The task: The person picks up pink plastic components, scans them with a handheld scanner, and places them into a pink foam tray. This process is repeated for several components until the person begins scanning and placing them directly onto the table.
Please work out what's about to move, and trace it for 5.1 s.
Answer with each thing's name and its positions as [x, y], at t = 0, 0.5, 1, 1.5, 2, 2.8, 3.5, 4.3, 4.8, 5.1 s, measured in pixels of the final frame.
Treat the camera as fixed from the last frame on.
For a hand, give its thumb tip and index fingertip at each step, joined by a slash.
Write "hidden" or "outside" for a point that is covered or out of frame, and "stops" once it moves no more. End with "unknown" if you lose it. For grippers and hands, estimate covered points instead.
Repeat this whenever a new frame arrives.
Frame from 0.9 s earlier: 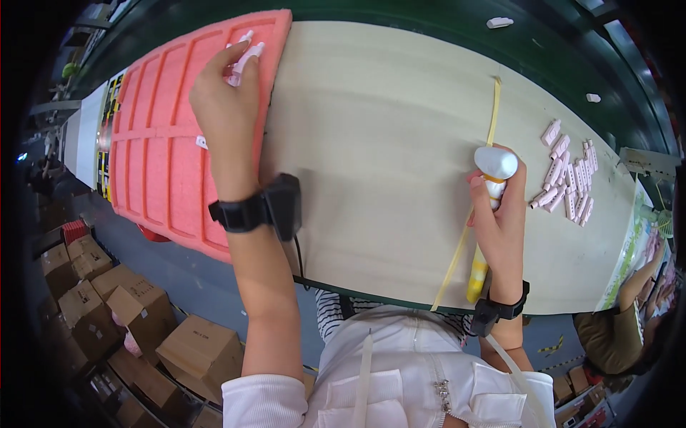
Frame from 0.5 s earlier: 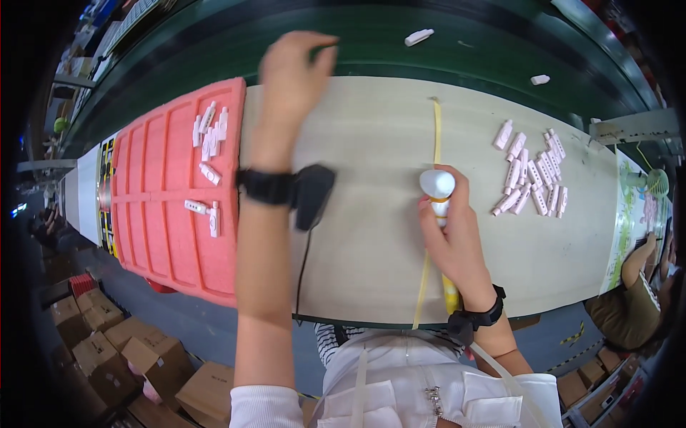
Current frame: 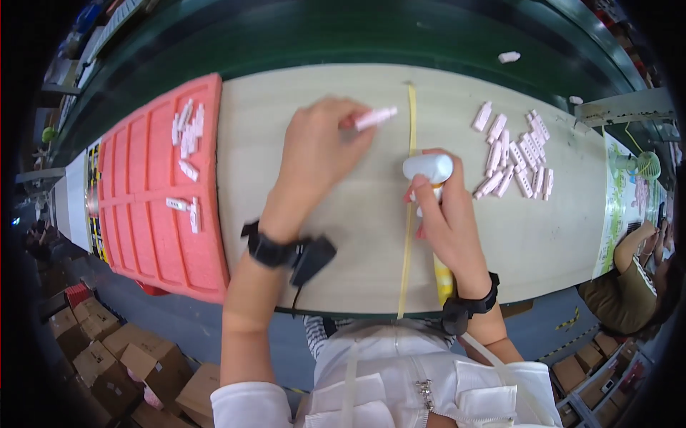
yellow-handled mallet with white wrapped head: [434, 203] [420, 217] [429, 210] [430, 211] [426, 209] [431, 203] [421, 221] [428, 209] [420, 210] [420, 213]
pink plastic component: [373, 118] [372, 191] [374, 193] [380, 195] [168, 174] [178, 170] stops
pink plastic component: [509, 57] [509, 57] [509, 57] [509, 57] [509, 57] [429, 41] [377, 186] [378, 194] [351, 181] [158, 170]
left hand: [372, 130]/[367, 118] [377, 198]/[375, 186] [384, 201]/[383, 184] [390, 199]/[392, 186] [173, 175]/[165, 168] [417, 58]/[413, 51] [372, 200]/[370, 184] [383, 198]/[385, 177] [344, 186]/[346, 171] [158, 169]/[154, 165]
right hand: [418, 181]/[425, 156] [399, 196]/[414, 166] [405, 178]/[419, 155] [401, 187]/[420, 154] [399, 186]/[417, 155] [416, 179]/[424, 155] [400, 200]/[419, 167] [400, 182]/[420, 150] [388, 193]/[410, 154] [388, 193]/[406, 156]

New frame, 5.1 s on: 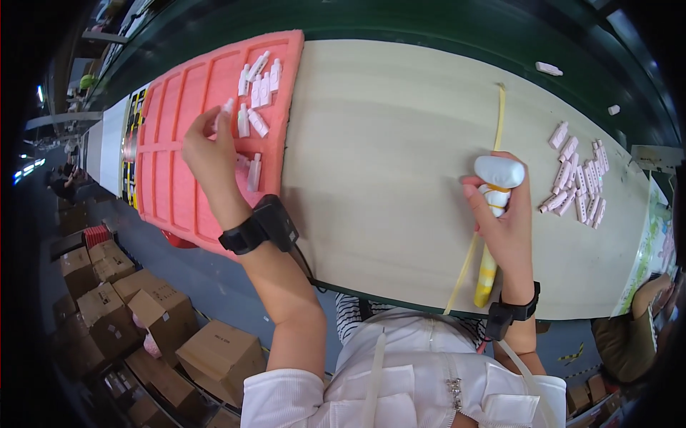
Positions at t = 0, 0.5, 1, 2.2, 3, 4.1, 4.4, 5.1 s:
yellow-handled mallet with white wrapped head: [494, 214] [508, 210] [514, 218] [507, 216] [504, 216] [514, 213] [497, 224] [504, 215]
pink plastic component: [223, 116] [240, 111] stops
pink plastic component: [549, 68] [549, 68] [482, 139] [468, 191] [291, 110] [231, 111] stops
pink plastic component: [613, 109] [613, 109] [613, 109] [613, 109] [613, 109] [523, 85] [466, 182] [466, 180]
left hand: [221, 115]/[215, 111] [530, 64]/[530, 50] [462, 154]/[463, 137] [470, 200]/[479, 177] [296, 115]/[285, 104] [504, 91]/[502, 70] [452, 188]/[457, 173] [466, 191]/[468, 178]
right hand: [469, 187]/[491, 156] [494, 177]/[508, 158] [506, 186]/[513, 162] [490, 188]/[508, 159] [483, 182]/[503, 158] [506, 180]/[518, 159] [492, 192]/[495, 167] [490, 180]/[505, 160]

